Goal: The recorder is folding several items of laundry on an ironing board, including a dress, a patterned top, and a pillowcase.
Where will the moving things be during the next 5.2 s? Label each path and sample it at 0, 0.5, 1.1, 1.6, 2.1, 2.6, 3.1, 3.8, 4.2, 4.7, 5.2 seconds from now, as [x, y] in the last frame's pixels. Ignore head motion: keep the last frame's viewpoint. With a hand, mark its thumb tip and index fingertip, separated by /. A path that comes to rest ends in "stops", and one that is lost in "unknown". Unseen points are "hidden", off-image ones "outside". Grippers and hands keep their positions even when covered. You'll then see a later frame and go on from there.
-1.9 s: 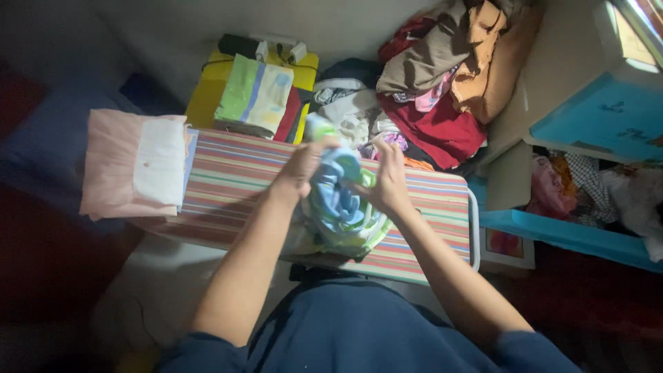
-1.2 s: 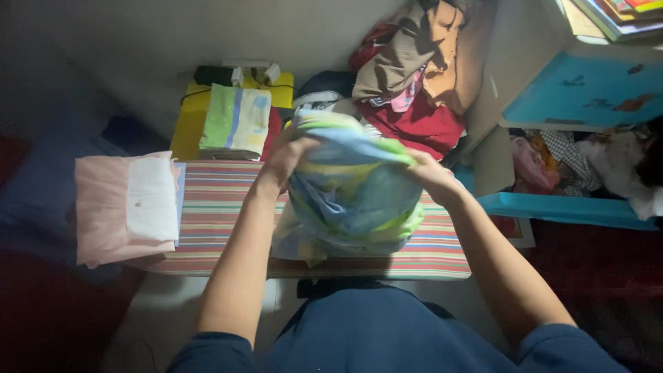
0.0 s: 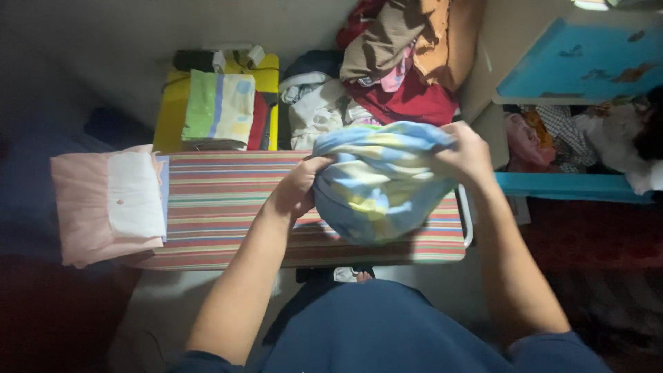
blue, green and yellow patterned pillowcase: [381, 179] [358, 176] [342, 182] [336, 196] [339, 200] [340, 199] [355, 151] [372, 173] [349, 180] [336, 191] [341, 193]
left hand: [335, 158]/[352, 158] [298, 163]/[297, 151] [338, 161]/[351, 155] [311, 157]/[307, 160] [305, 162]/[334, 166] [303, 164]/[311, 166] [289, 156]/[295, 156] [329, 193]/[327, 185] [288, 162]/[304, 159] [288, 165]/[305, 163] [297, 168]/[314, 161]
right hand: [436, 142]/[440, 130] [396, 154]/[387, 140] [363, 178]/[370, 156] [358, 176]/[359, 176] [360, 193]/[359, 184] [399, 176]/[402, 176] [477, 140]/[494, 135] [411, 108]/[419, 108] [345, 209]/[336, 194] [337, 190]/[335, 170] [371, 150]/[368, 151]

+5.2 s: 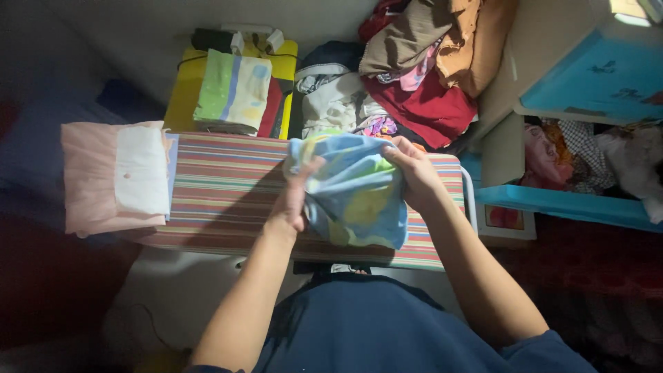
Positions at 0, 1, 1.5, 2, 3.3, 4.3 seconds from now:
blue, green and yellow patterned pillowcase: [352, 190] [365, 188] [361, 160] [353, 179] [310, 179] [328, 174]
left hand: [310, 160]/[328, 155] [346, 153]/[365, 153] [218, 143]/[226, 139] [359, 145]/[349, 116] [214, 226]/[216, 224] [355, 182]/[357, 185]
right hand: [387, 149]/[384, 150] [395, 158]/[395, 155] [542, 133]/[538, 129] [453, 133]/[451, 127] [414, 190]/[417, 182] [361, 189]/[363, 181]

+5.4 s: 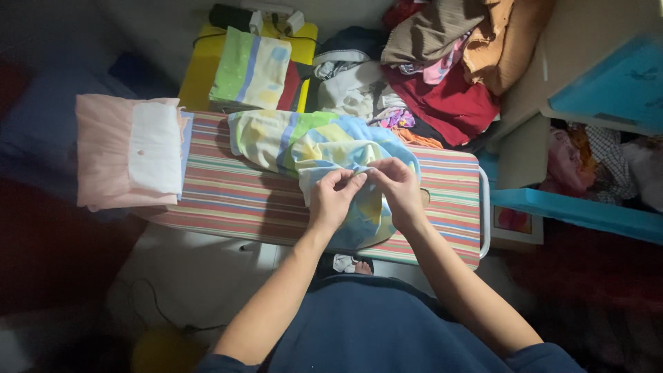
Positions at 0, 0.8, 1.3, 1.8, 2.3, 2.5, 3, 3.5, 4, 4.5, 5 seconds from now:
blue, green and yellow patterned pillowcase: [334, 166] [335, 166] [336, 168] [337, 153] outside [391, 78] [355, 180] [347, 173] [344, 171] [337, 189] [333, 190]
left hand: [364, 177]/[356, 179] [352, 176]/[364, 163] [360, 175]/[367, 174] [186, 140]/[192, 125] outside [231, 103]/[243, 97] [259, 197]/[251, 196] [240, 201]/[241, 201] [264, 164]/[253, 159] [244, 189]/[235, 181] [239, 181]/[235, 183]
right hand: [374, 172]/[373, 167] [372, 167]/[377, 166] [375, 172]/[372, 168] [494, 151]/[490, 151] outside [579, 133]/[572, 138] [451, 212]/[451, 217] [465, 199]/[457, 194] [416, 184]/[424, 186] [386, 226]/[385, 225] [429, 190]/[425, 193]

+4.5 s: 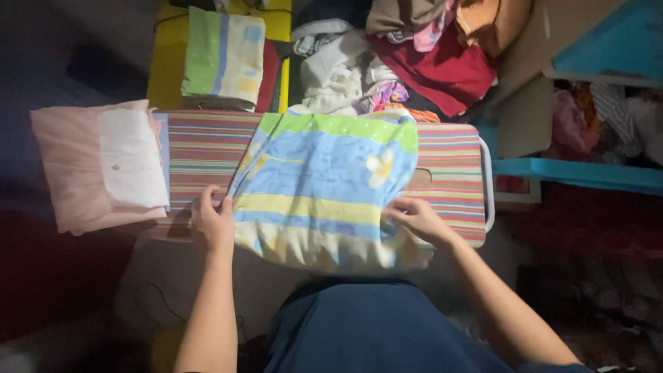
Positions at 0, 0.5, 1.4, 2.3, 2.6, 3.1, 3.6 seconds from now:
blue, green and yellow patterned pillowcase: [329, 186] [325, 188] [344, 197] [349, 186] [355, 209] [359, 217] [361, 124]
left hand: [228, 201]/[216, 192] [221, 192]/[218, 194] [197, 146]/[209, 154] [237, 185]/[233, 172] [258, 211]/[247, 208] [281, 159]/[269, 155] outside
right hand: [386, 221]/[385, 218] [429, 175]/[425, 179] [486, 116]/[483, 114] [440, 160]/[436, 151] [447, 191]/[460, 187] [430, 158]/[440, 145] outside

